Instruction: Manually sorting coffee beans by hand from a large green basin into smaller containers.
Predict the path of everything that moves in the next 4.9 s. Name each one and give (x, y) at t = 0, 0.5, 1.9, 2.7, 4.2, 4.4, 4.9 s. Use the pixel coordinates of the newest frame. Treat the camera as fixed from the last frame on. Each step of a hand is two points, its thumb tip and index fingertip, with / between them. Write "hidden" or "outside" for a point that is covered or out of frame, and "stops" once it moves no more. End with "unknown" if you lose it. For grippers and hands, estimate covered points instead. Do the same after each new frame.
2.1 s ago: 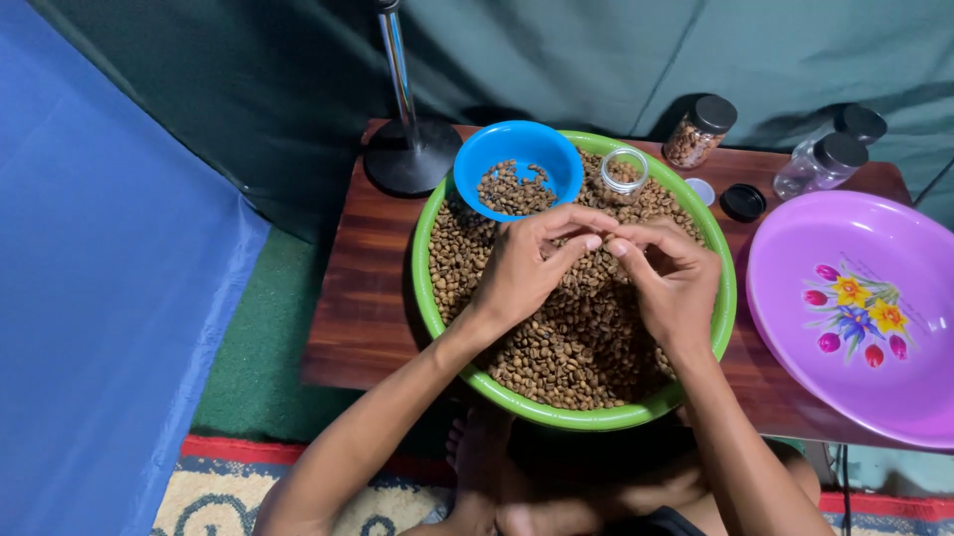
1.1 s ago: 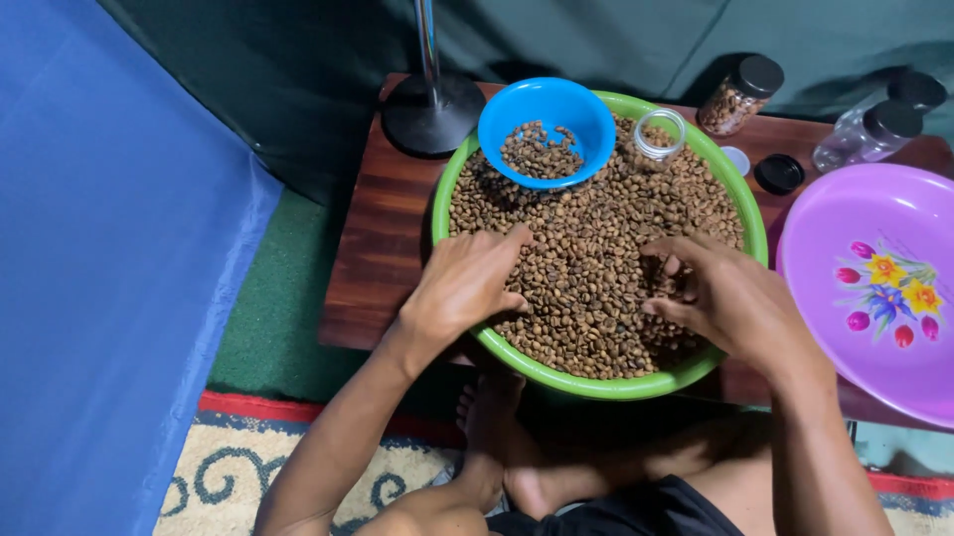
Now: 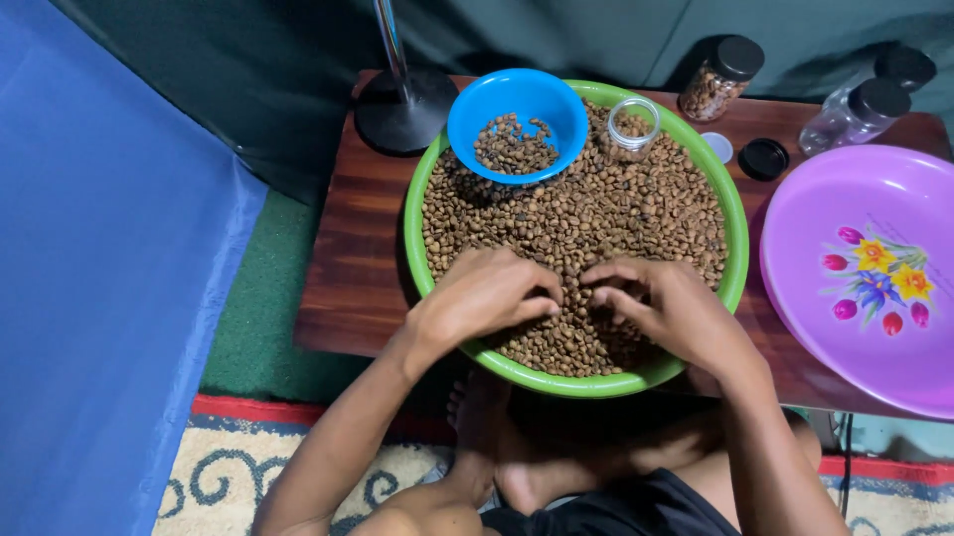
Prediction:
coffee bean: hidden hidden hidden hidden (616, 218) (632, 171) hidden
coffee bean: hidden hidden hidden hidden (588, 216) (610, 162) hidden
left hand: (547, 305)/(558, 297) (570, 229)/(578, 210) (571, 220)/(578, 208) (567, 227)/(575, 220) (576, 219)/(583, 212) (599, 162)/(606, 161) (624, 138)/(631, 122)
right hand: (609, 302)/(588, 283) (604, 238)/(611, 221) (594, 249)/(586, 233) (583, 268)/(581, 251) (620, 225)/(622, 203) (636, 181)/(640, 168) (647, 155)/(649, 143)

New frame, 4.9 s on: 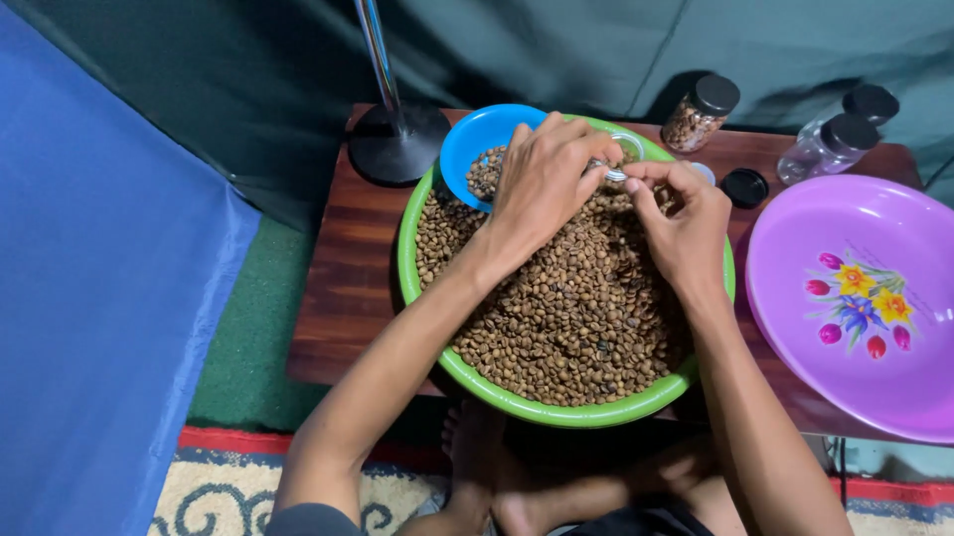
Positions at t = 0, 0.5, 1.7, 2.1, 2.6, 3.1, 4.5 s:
left hand: (604, 172)/(610, 158) (513, 269)/(538, 262) (536, 285)/(537, 282) (549, 294)/(553, 287) (552, 295)/(555, 286) (564, 266)/(576, 228) (531, 275)/(530, 275)
right hand: (627, 188)/(628, 177) (542, 301)/(542, 279) (552, 292)/(559, 278) (574, 271)/(578, 257) (581, 270)/(583, 253) (583, 263)/(584, 245) (549, 320)/(543, 298)

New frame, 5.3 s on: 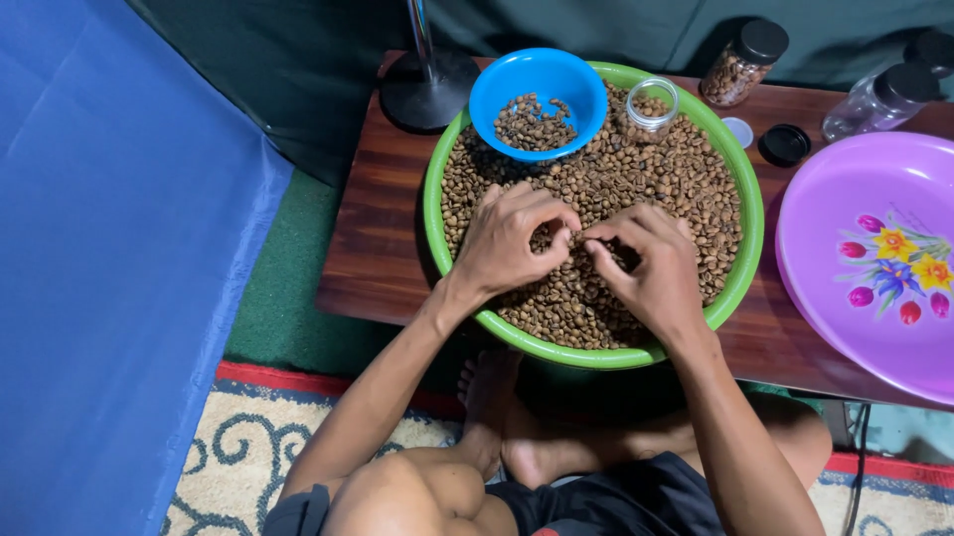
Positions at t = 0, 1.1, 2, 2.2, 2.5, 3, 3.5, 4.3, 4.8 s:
coffee bean: hidden (623, 220) (627, 217) (638, 201) (676, 101) hidden hidden hidden hidden
coffee bean: hidden (601, 210) (615, 216) (616, 196) (663, 101) hidden hidden hidden hidden
left hand: (565, 232)/(572, 230) (594, 215)/(602, 207) (607, 230)/(612, 211) (607, 205)/(611, 193) (648, 109)/(649, 97) (634, 107)/(639, 90) (524, 225)/(546, 192) (558, 189)/(569, 178) (556, 241)/(572, 226)
right hand: (593, 246)/(588, 235) (622, 232)/(626, 214) (628, 227)/(634, 209) (638, 209)/(642, 198) (679, 111)/(688, 101) (676, 129)/(680, 107) (654, 238)/(651, 192) (643, 211)/(645, 206) (589, 252)/(585, 232)

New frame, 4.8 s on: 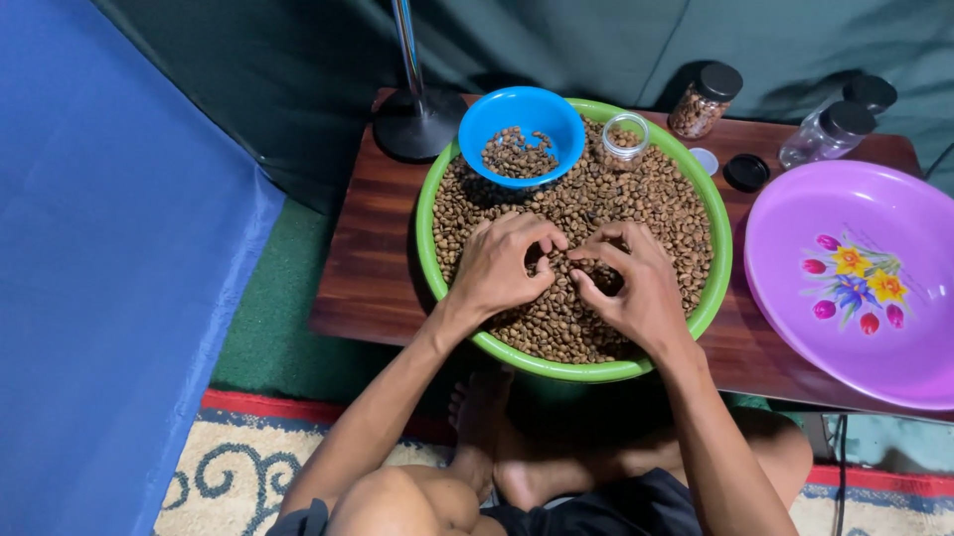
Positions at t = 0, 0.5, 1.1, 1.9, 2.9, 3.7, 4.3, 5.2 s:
left hand: (543, 262)/(558, 248) (553, 253)/(560, 245) (565, 253)/(576, 242) (582, 223)/(587, 214) (588, 268)/(587, 230) (522, 231)/(540, 208) (545, 227)/(561, 219) (555, 242)/(574, 227)
right hand: (575, 272)/(570, 254) (580, 267)/(580, 253) (604, 256)/(600, 240) (624, 218)/(628, 210) (613, 266)/(624, 217) (630, 219)/(620, 197) (637, 228)/(632, 216) (619, 245)/(607, 229)

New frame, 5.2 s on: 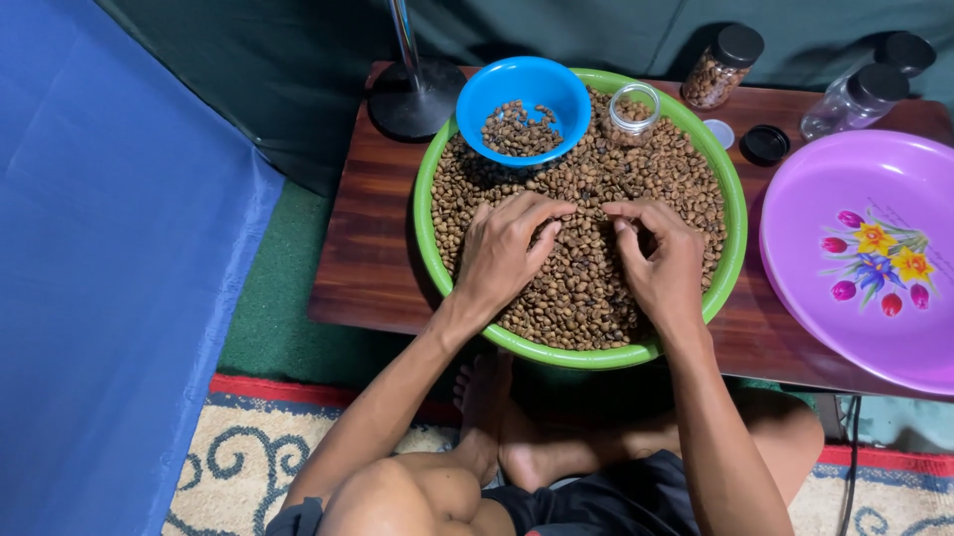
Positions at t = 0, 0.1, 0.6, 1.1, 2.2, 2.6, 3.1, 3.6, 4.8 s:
dark coffee bean: hidden hidden hidden hidden hidden (581, 199) (596, 212) (594, 224) (604, 216)
left hand: (553, 226)/(573, 208) (549, 225)/(571, 211) (581, 285)/(575, 199) (564, 240)/(564, 201) (507, 224)/(536, 197) (507, 220)/(538, 200) (516, 215)/(538, 209) (512, 210)/(540, 210) (557, 259)/(560, 250)
right hand: (620, 227)/(608, 210) (619, 226)/(607, 210) (630, 214)/(635, 187) (568, 254)/(578, 205) (587, 208)/(583, 192) (585, 209)/(585, 200) (595, 221)/(598, 211) (592, 229)/(598, 225) (608, 225)/(607, 211)

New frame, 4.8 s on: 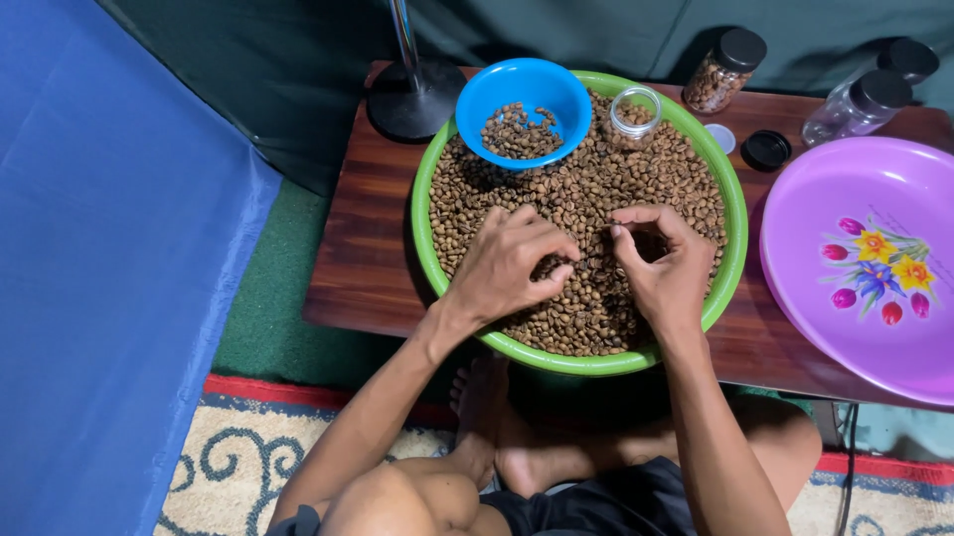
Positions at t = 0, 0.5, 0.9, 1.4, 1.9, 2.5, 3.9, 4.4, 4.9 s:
dark coffee bean: (613, 223) (577, 123) hidden hidden hidden hidden hidden hidden hidden
coffee bean: (572, 264) (531, 118) hidden hidden hidden hidden hidden hidden hidden
left hand: (564, 266)/(567, 257) (526, 124)/(527, 115) (520, 141)/(532, 129) (513, 293)/(499, 193) (554, 255)/(567, 181) (538, 200)/(550, 182) (559, 222)/(564, 216) (511, 224)/(539, 220) (501, 274)/(515, 265)
right hand: (617, 232)/(616, 218) (582, 133)/(575, 116) (573, 136)/(566, 119) (620, 303)/(629, 211) (587, 257)/(587, 191) (647, 202)/(641, 182) (613, 226)/(607, 219) (551, 281)/(550, 260) (555, 280)/(545, 263)

